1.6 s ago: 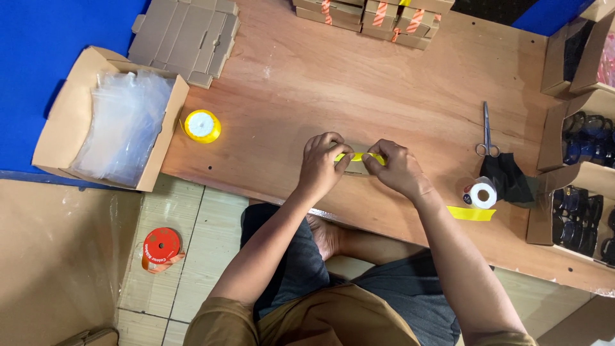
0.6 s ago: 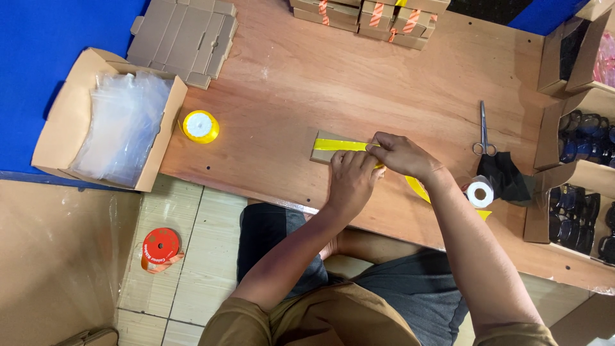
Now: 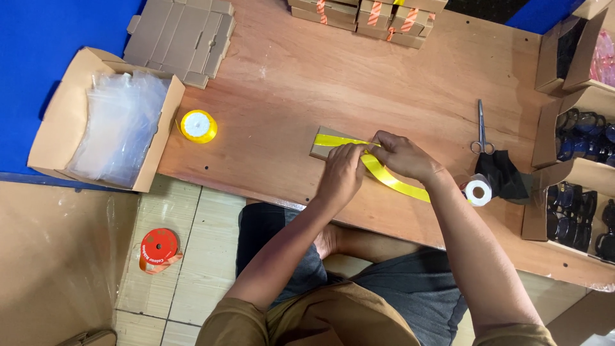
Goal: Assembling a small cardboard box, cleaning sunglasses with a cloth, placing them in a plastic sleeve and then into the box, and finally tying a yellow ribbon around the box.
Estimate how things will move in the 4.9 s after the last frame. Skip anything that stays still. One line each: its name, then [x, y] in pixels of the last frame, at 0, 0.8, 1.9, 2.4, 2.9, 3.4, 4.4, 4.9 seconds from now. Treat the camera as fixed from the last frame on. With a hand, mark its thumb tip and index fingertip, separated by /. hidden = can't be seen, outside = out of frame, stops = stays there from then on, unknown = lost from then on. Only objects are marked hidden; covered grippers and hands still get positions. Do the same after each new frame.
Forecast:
small brown cardboard box: [347, 149] [355, 155] [358, 156] [363, 157] [362, 156] [364, 148] [371, 159] [373, 165]
yellow ribbon strip: [369, 161] [351, 158] [354, 158] [361, 158] [361, 159] [362, 154] [366, 162] [370, 169]
left hand: [359, 162]/[366, 154] [345, 157]/[339, 155] [342, 149]/[342, 146] [348, 144]/[350, 142] [351, 146]/[347, 145] [350, 147]/[349, 148] [342, 139]/[348, 142] [356, 143]/[359, 146]
right hand: [373, 151]/[376, 157] [376, 153]/[379, 157] [364, 166]/[370, 168] [363, 168]/[369, 172] [361, 171]/[365, 175] [365, 169]/[369, 173] [378, 174]/[384, 179] [381, 181]/[388, 186]

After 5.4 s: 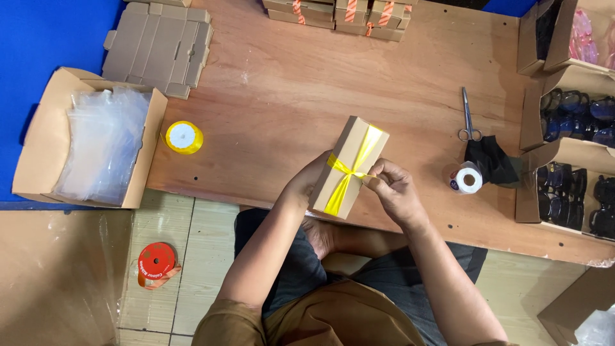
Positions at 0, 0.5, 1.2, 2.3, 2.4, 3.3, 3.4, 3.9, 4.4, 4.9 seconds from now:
small brown cardboard box: [350, 167] [349, 168] [354, 156] [358, 159] [357, 159] [357, 163] [359, 162] [364, 164] stops
yellow ribbon strip: [350, 172] [349, 175] [353, 158] [364, 147] [365, 147] [366, 148] [367, 148] [365, 160] stops
left hand: [333, 147]/[344, 150] [332, 146]/[342, 147] [349, 169]/[337, 147] [358, 159]/[359, 162] [359, 160]/[360, 163] [358, 164]/[360, 164] [360, 165]/[360, 165] [365, 170]/[363, 168] [365, 163]/[364, 162] [364, 163]/[357, 158]
right hand: [361, 182]/[369, 181] [362, 180]/[368, 180] [369, 169]/[370, 167] [370, 168]/[379, 164] [371, 168]/[380, 164] [369, 163]/[376, 167] [367, 161]/[370, 166] [366, 154]/[368, 162] [377, 165]/[374, 158] [380, 166]/[377, 160]

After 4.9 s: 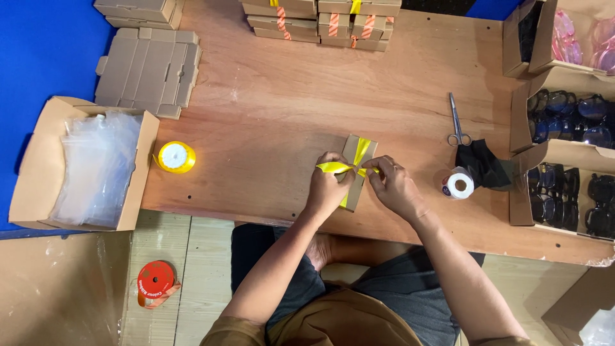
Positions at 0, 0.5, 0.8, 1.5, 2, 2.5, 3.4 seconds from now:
left hand: [354, 171]/[346, 166] [354, 171]/[347, 167] [353, 173]/[349, 170] [352, 174]/[340, 161] [352, 172]/[338, 156] stops
right hand: [370, 173]/[367, 168] [371, 176]/[367, 170] [357, 170]/[357, 157] [352, 153]/[352, 145] [362, 155]/[369, 155] [354, 160]/[360, 157] [354, 162]/[350, 157]

